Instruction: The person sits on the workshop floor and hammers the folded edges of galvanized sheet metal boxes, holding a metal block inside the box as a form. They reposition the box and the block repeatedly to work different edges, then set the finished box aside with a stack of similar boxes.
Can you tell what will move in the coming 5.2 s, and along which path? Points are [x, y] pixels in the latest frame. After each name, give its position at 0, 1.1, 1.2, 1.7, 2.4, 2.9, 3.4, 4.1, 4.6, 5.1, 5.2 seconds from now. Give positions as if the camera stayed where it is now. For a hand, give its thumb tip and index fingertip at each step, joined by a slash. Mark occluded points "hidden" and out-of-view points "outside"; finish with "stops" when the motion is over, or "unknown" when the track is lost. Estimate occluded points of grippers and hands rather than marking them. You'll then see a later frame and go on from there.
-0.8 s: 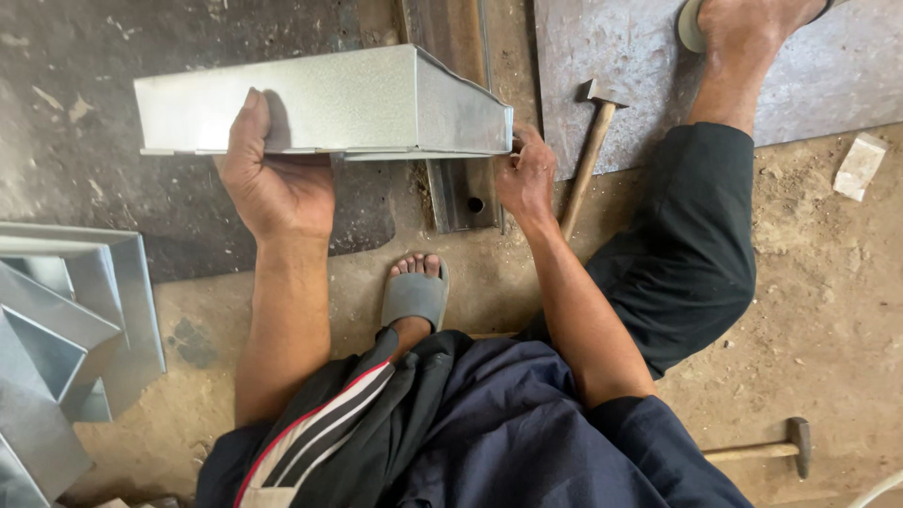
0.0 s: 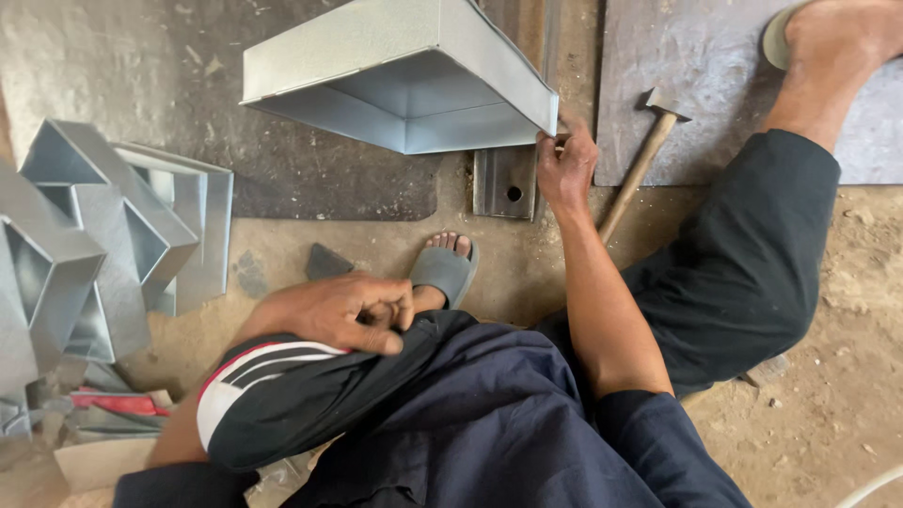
angled galvanized sheet metal box: [402, 73] [376, 83] [379, 74] [404, 69] [399, 99] [387, 161] [381, 160] [382, 162] [377, 157] [387, 138] [384, 133]
wooden-handled square-faced hammer: [643, 158] [643, 158] [643, 158] [643, 158] [643, 158] [643, 158] [639, 194] [663, 198] [631, 206] [638, 215] [583, 214]
left hand: [397, 349]/[397, 320] [374, 203]/[362, 200] [381, 206]/[369, 204] [373, 208]/[364, 203] [458, 199]/[468, 141] [525, 200]/[531, 155] [517, 202]/[525, 157] [517, 199]/[521, 146] [512, 200]/[528, 161] [526, 182]/[534, 132] [529, 182]/[537, 129]
right hand: [547, 127]/[549, 103] [536, 145]/[533, 145] [540, 146]/[534, 134] [538, 147]/[537, 149] [555, 157]/[555, 165] [607, 195]/[631, 169] [615, 234]/[608, 254] [629, 234]/[605, 255] [606, 242]/[580, 271] [602, 254]/[576, 275] [592, 255]/[572, 278]

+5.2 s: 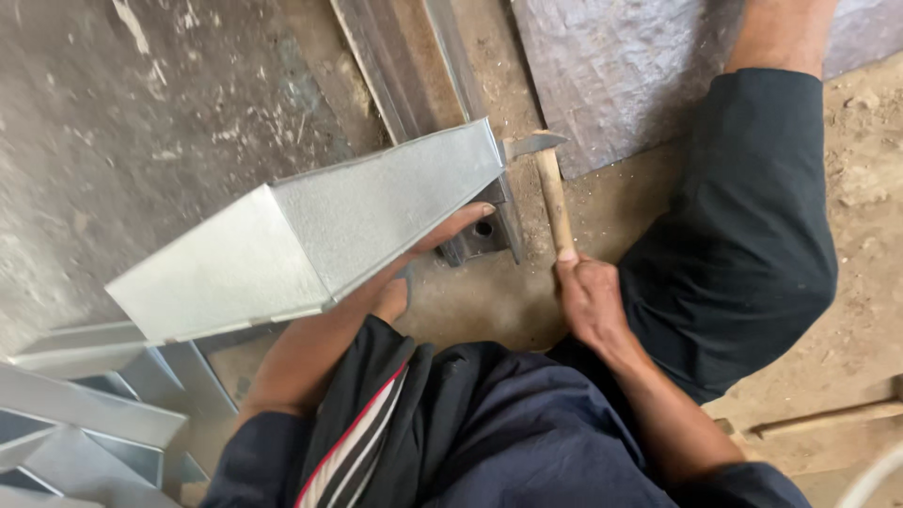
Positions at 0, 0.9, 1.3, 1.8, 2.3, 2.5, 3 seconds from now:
angled galvanized sheet metal box: [303, 237] [310, 234] [306, 227] [302, 227] [300, 225] [296, 224] [277, 183]
wooden-handled square-faced hammer: [556, 212] [605, 169] [559, 178] [574, 173] [581, 195] [570, 199] [580, 159]
left hand: [485, 209]/[470, 150] [489, 206]/[476, 149] [488, 208]/[474, 151] [486, 206]/[470, 151] [488, 204]/[475, 149] [490, 205]/[476, 151] [477, 205]/[456, 136]
right hand: [581, 249]/[569, 276] [588, 221]/[576, 257] [578, 214]/[571, 257] [582, 219]/[569, 256] [578, 239]/[571, 277] [578, 242]/[571, 281] [558, 202]/[585, 203]

